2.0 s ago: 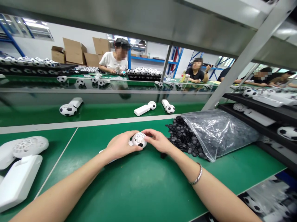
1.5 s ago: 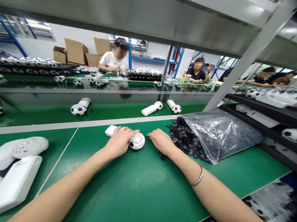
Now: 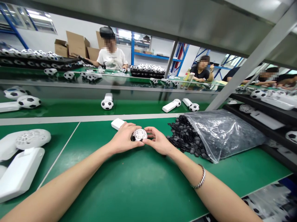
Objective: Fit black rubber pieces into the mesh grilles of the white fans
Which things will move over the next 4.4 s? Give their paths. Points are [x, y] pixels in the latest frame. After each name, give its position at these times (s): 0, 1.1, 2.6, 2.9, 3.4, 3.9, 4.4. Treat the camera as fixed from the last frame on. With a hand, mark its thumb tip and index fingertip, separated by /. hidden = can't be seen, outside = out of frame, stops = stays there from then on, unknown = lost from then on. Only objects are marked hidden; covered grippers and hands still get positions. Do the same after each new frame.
left hand: [144, 144]/[142, 130] [140, 149]/[147, 135] [143, 149]/[147, 133] [145, 152]/[147, 133] [142, 146]/[143, 131] [140, 145]/[143, 132] [143, 144]/[144, 132]
right hand: [143, 141]/[143, 131] [159, 130]/[154, 128] [142, 144]/[141, 131] [153, 138]/[154, 135] [157, 137]/[155, 138] [149, 139]/[145, 139] [144, 140]/[143, 140]

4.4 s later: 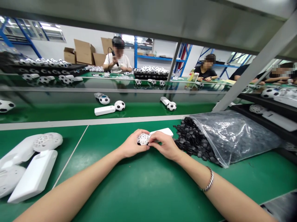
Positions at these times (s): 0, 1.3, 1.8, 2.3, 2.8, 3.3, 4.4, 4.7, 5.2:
white soccer-ball handheld fan: [145, 138] [193, 104] stops
white soccer-ball handheld fan: [103, 99] [103, 99] [141, 91] [132, 121] [156, 138] [153, 142] [151, 139] [150, 138] [159, 132]
left hand: [149, 147]/[150, 134] [143, 95]/[142, 94] [127, 102]/[128, 96] [128, 121]/[121, 113] [157, 144]/[153, 126] [156, 143]/[144, 138] [155, 150]/[152, 131] [155, 150]/[153, 130] [153, 142]/[149, 144]

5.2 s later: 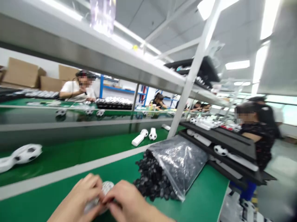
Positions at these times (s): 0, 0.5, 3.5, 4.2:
white soccer-ball handheld fan: [105, 192] [102, 195] [99, 191] [99, 191]
white soccer-ball handheld fan: hidden hidden [28, 156] [45, 158]
left hand: [106, 202]/[100, 206] [98, 202]/[104, 178] [101, 188]/[103, 167] [51, 165]/[49, 153]
right hand: [107, 209]/[101, 206] [111, 195]/[109, 191] [132, 185]/[127, 183] [134, 181]/[131, 185]

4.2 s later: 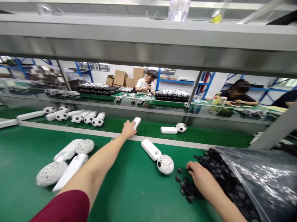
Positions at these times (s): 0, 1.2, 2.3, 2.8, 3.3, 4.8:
white soccer-ball handheld fan: [135, 125] [97, 155] stops
left hand: [136, 130]/[135, 124] [170, 175]/[170, 154] unknown
right hand: [192, 170]/[188, 171] [179, 170]/[178, 170] [175, 171]/[176, 167] [176, 166]/[175, 164] [173, 175]/[172, 175] [185, 176]/[182, 176]

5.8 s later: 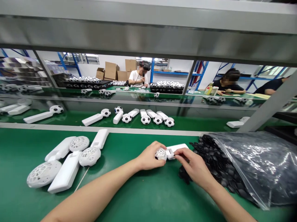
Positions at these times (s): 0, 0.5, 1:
right hand: [177, 155]/[175, 157] [170, 161]/[168, 162] [167, 160]/[170, 158]

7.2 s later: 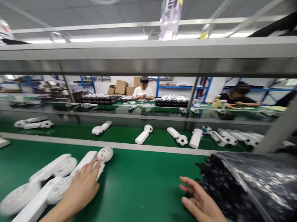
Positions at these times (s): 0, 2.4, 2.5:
right hand: [186, 194]/[181, 180] [192, 187]/[195, 183] [182, 174]/[187, 176]

